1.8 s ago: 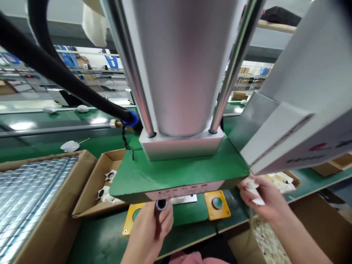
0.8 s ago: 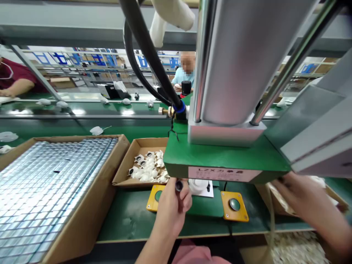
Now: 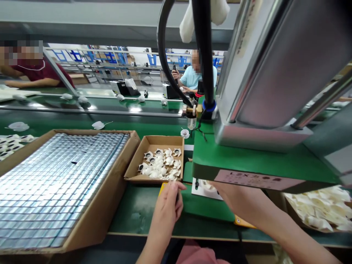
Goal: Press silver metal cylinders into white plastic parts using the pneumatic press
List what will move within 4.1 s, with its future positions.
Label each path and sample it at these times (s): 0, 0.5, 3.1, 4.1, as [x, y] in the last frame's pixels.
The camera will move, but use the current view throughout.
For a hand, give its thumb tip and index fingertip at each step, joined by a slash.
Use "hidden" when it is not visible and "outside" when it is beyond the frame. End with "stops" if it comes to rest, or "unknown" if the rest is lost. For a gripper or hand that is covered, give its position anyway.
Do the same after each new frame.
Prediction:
left hand: [176, 182]/[184, 190] [171, 205]/[170, 195] [218, 168]/[224, 181] [185, 174]/[188, 178]
right hand: [223, 187]/[211, 179] [253, 225]/[244, 205] outside/[244, 254] [271, 181]/[269, 176]

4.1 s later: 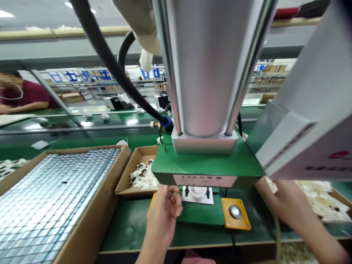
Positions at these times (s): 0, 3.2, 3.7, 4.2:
stack of silver metal cylinders: hidden hidden [55, 172] [173, 238]
left hand: [170, 183]/[174, 187] [87, 165]/[82, 164] [64, 158]/[66, 159] [169, 224]/[180, 239]

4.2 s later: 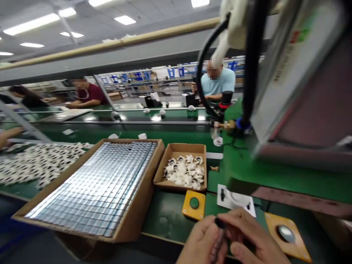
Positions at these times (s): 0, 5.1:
stack of silver metal cylinders: [218, 241] [188, 208]
left hand: [216, 225]/[225, 244] [196, 205]/[194, 200]
right hand: [231, 245]/[218, 222] [287, 234]/[281, 215]

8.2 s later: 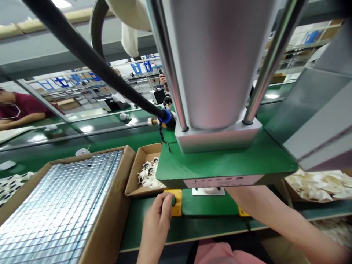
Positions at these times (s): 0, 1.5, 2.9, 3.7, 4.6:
stack of silver metal cylinders: hidden [190, 201] [178, 208] [163, 213] [162, 215]
white plastic part: [210, 190] [280, 192] hidden hidden hidden
white plastic part: hidden hidden hidden [243, 194] [253, 207]
left hand: [172, 197]/[174, 197] [192, 185]/[195, 188] [179, 188]/[181, 187] [172, 205]/[171, 198] [172, 205]/[174, 198]
right hand: [229, 183]/[214, 184] [280, 184]/[277, 176] [261, 181]/[253, 177] [241, 192]/[231, 181] [252, 202]/[243, 188]

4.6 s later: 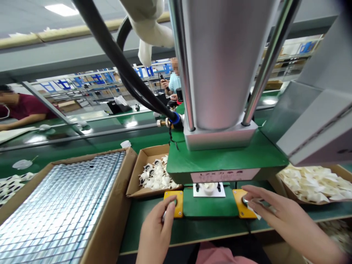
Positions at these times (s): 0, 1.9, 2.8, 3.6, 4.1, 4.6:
stack of silver metal cylinders: [164, 216] [167, 235] [210, 191] [179, 204] [172, 222] hidden
left hand: [174, 205]/[175, 198] [161, 209]/[173, 202] [211, 167]/[209, 180] [180, 190]/[183, 188] [178, 197]/[176, 187] [170, 197]/[173, 195]

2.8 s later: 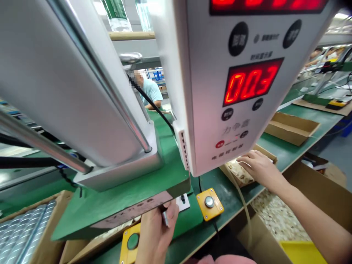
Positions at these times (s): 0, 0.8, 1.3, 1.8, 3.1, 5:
stack of silver metal cylinders: [165, 217] [134, 250] outside hidden [132, 256] [164, 222]
white plastic part: hidden [171, 208] [169, 213] [166, 214] [176, 211] hidden
left hand: [166, 188]/[165, 205] [134, 229]/[138, 226] [132, 240]/[133, 226] [122, 245]/[132, 238] [136, 255]/[137, 244] [164, 196]/[162, 205]
right hand: [242, 165]/[239, 163] [173, 202]/[172, 201] [177, 199]/[152, 198] [173, 199]/[150, 197] [202, 209]/[199, 199] unknown

